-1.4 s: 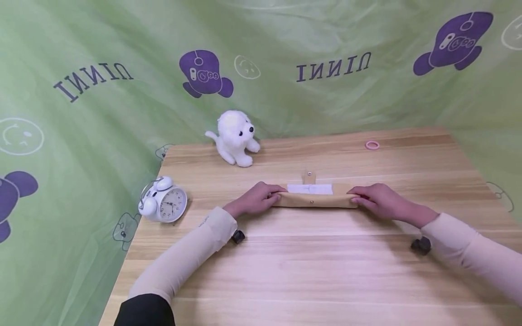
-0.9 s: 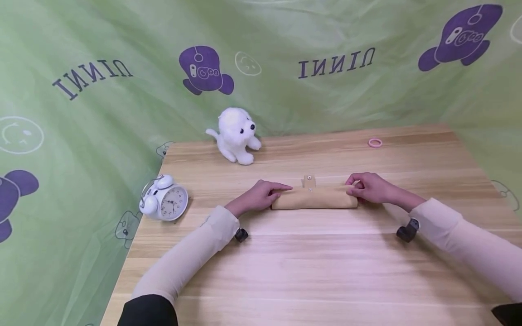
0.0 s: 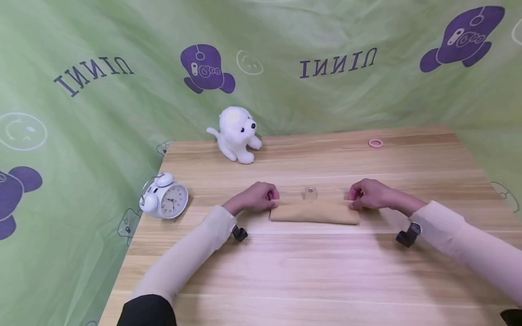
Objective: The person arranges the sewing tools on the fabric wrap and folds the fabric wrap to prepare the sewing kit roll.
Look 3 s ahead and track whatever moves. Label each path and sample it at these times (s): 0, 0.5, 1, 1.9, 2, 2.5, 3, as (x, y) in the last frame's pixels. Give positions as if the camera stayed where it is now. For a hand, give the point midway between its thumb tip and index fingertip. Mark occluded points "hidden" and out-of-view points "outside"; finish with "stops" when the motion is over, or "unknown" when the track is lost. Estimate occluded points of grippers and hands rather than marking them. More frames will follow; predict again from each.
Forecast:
tan fabric sewing wrap: (314, 210) (313, 219) (314, 217) (314, 219) stops
left hand: (276, 205) (279, 213) (298, 215) (306, 212) stops
right hand: (352, 208) (351, 216) (330, 201) (310, 202) (310, 204) (312, 212) (313, 222)

